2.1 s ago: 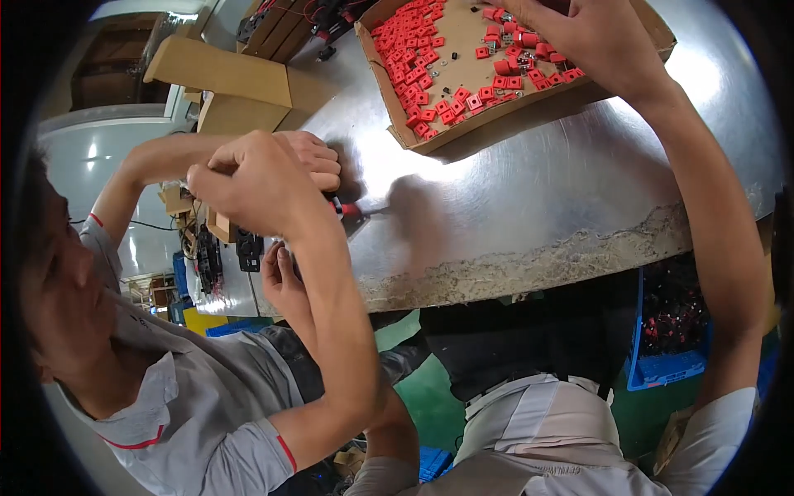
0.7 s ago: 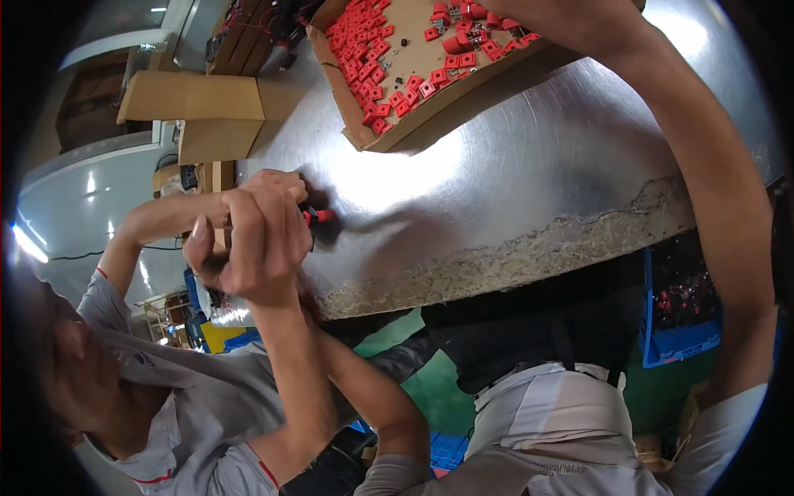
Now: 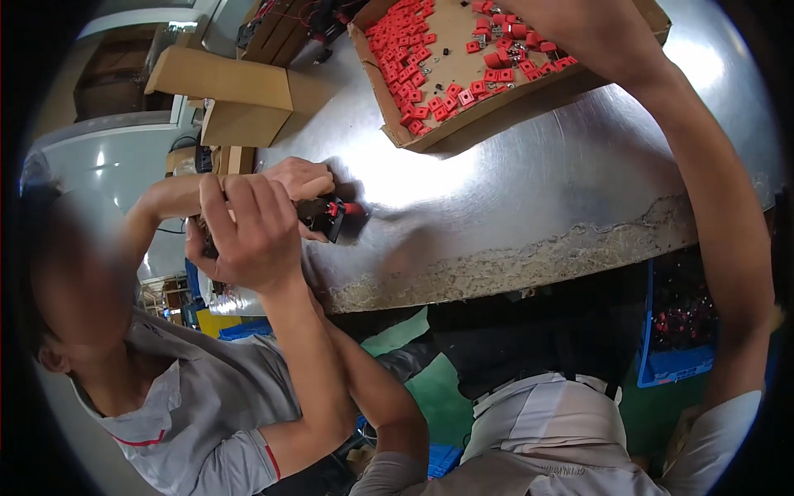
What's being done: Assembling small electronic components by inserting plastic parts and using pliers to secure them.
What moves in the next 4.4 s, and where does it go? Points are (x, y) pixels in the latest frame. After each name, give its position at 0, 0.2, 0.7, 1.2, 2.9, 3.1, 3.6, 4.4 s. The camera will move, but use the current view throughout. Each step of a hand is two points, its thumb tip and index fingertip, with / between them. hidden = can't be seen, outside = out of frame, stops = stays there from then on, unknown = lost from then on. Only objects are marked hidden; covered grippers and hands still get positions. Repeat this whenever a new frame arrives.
left hand: (196, 232)/(222, 179) (200, 224)/(227, 180) (247, 184)/(249, 190) (279, 137)/(303, 128) (224, 244)/(212, 224) (232, 236)/(225, 218) (247, 207)/(273, 201) (333, 154)/(339, 126)
right hand: outside outside (474, 54)/(468, 37) (392, 219)/(375, 213) (515, 224)/(501, 208) (514, 226)/(501, 208) (517, 220)/(504, 199) (520, 217)/(506, 196)

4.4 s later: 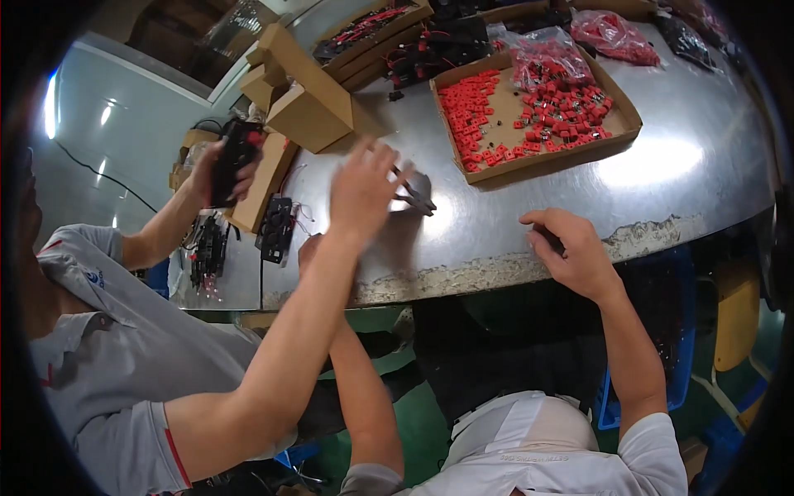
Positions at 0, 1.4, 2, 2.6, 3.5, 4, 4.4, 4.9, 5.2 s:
black-handled cutting pliers: (413, 198) (413, 198) (413, 198) (424, 207) (582, 194) stops
black dual-fan panel with wires: (275, 229) (275, 229) (275, 229) (275, 229) (275, 218) (319, 230) (334, 249) (442, 241) (423, 232)
red terminal connector with metal pin: hidden hidden hidden hidden hidden hidden hidden (415, 172) (439, 228)
left hand: (392, 173)/(397, 155) (401, 226)/(383, 197) (354, 218)/(341, 198) (405, 234)/(404, 217) (291, 229)/(264, 205) (305, 223)/(327, 196) (351, 241)/(350, 210) (460, 259)/(444, 210) (442, 244)/(435, 206)
right hand: (534, 237)/(527, 222) (540, 100)/(531, 92) (545, 102)/(539, 96) (452, 219)/(437, 200) (574, 154)/(560, 142) (543, 110)/(536, 103) (549, 103)/(543, 98) (430, 165)/(412, 166) (456, 252)/(428, 249)

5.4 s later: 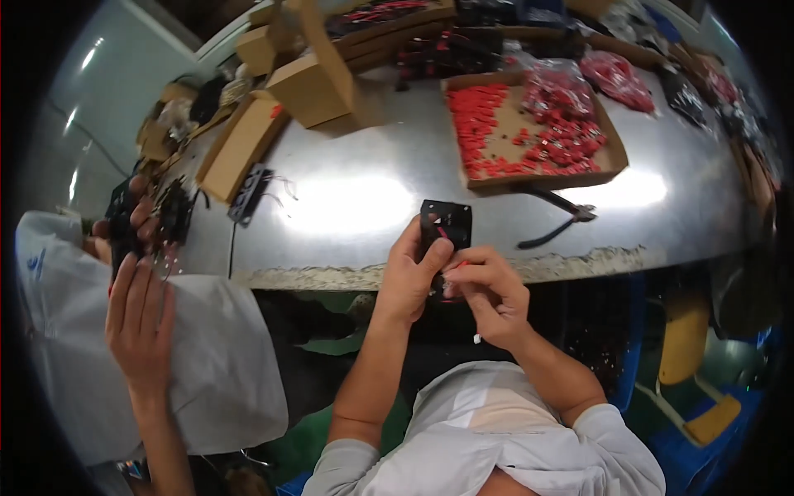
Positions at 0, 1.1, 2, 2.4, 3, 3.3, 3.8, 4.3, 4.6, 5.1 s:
black dual-fan panel with wires: (445, 238) (459, 262) (475, 246) (478, 248) (471, 247) stops
red terminal connector with metal pin: (462, 264) (477, 230) (490, 242) (488, 240) (486, 236) (485, 237) (485, 241) (483, 239) (483, 239) (489, 238)
left hand: (444, 240)/(443, 214) (449, 287)/(445, 220) (468, 279)/(472, 228) stops
right hand: (466, 280)/(449, 276) (480, 244)/(477, 221) (502, 246)/(498, 217) (489, 246)/(486, 223) (494, 244)/(491, 228) (490, 247)/(489, 231) (492, 249)/(489, 232) (490, 246)/(487, 231) (482, 170)/(483, 154) (488, 157)/(489, 147)

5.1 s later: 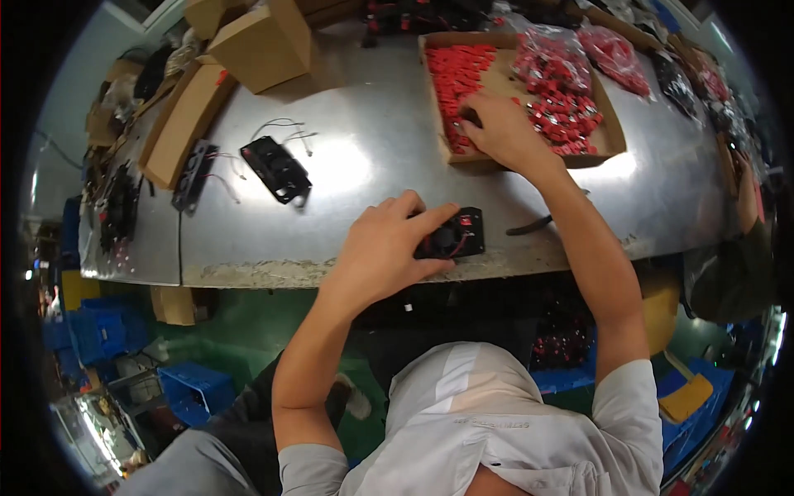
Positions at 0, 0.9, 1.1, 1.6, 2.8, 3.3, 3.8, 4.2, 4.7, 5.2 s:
black dual-fan panel with wires: (447, 234) (431, 234) (427, 233) (440, 229) (435, 240) (443, 241) stops
black dual-fan panel with red connector: (275, 170) (308, 169) (318, 76) (667, 171) (691, 166) hidden hidden hidden hidden hidden
left hand: (440, 264)/(452, 210) (412, 270)/(417, 222) (425, 262)/(431, 212) (436, 259)/(444, 202) (431, 268)/(449, 207) (433, 267)/(448, 208) (435, 264)/(451, 208) (435, 266)/(449, 209) (439, 263)/(448, 206) (440, 261)/(451, 206)
right hand: (462, 124)/(463, 112) (257, 183)/(261, 164) (374, 123)/(351, 85) (664, 181)/(675, 162) (471, 231)/(473, 210) (470, 229)/(469, 205) (466, 121)/(465, 111) (468, 123)/(468, 113) (472, 164)/(471, 153) (472, 226)/(469, 213)

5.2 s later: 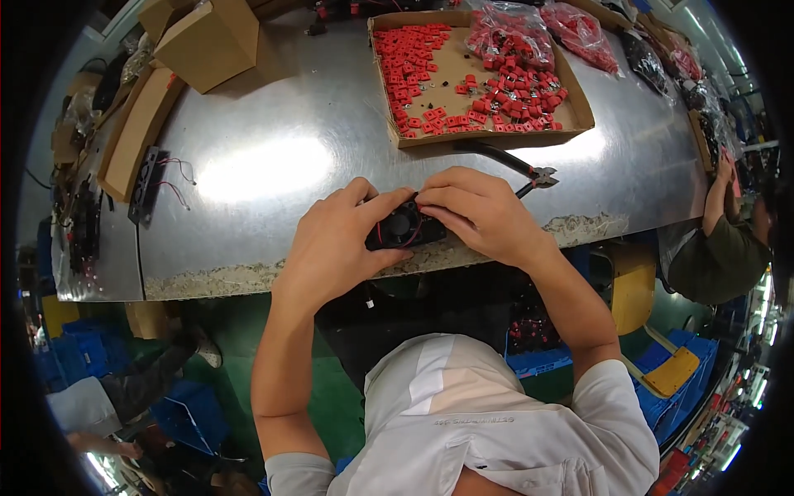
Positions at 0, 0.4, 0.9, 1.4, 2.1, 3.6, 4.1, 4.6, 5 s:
black-handled cutting pliers: (521, 174) (521, 174) (521, 174) (507, 196) (531, 196) (501, 172) (476, 164) (467, 168) (557, 147)
right hand: (431, 214)/(426, 200) (434, 220)/(424, 206) (437, 224)/(431, 206) (484, 223)/(502, 154) (514, 173)/(542, 143) (623, 133)/(498, 124) (561, 118)/(426, 142) (562, 128)/(420, 134) (520, 144)/(540, 119)

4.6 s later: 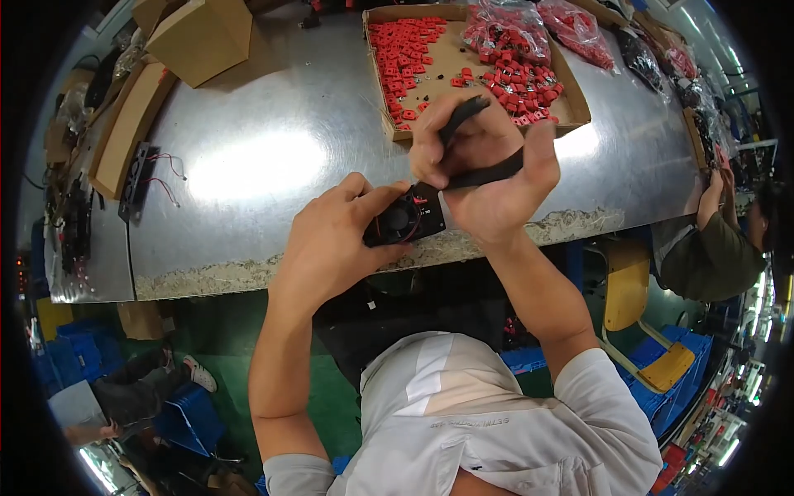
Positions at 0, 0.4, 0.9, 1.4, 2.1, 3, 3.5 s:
black-handled cutting pliers: (465, 159) (555, 140) (534, 209) (476, 151) (469, 163) (481, 178) (478, 180)
right hand: (562, 118)/(416, 125) (517, 136)/(538, 111) (487, 236)/(491, 193) (627, 129)/(490, 82) (550, 89)/(464, 117) (570, 130)/(488, 111) (559, 130)/(487, 113)

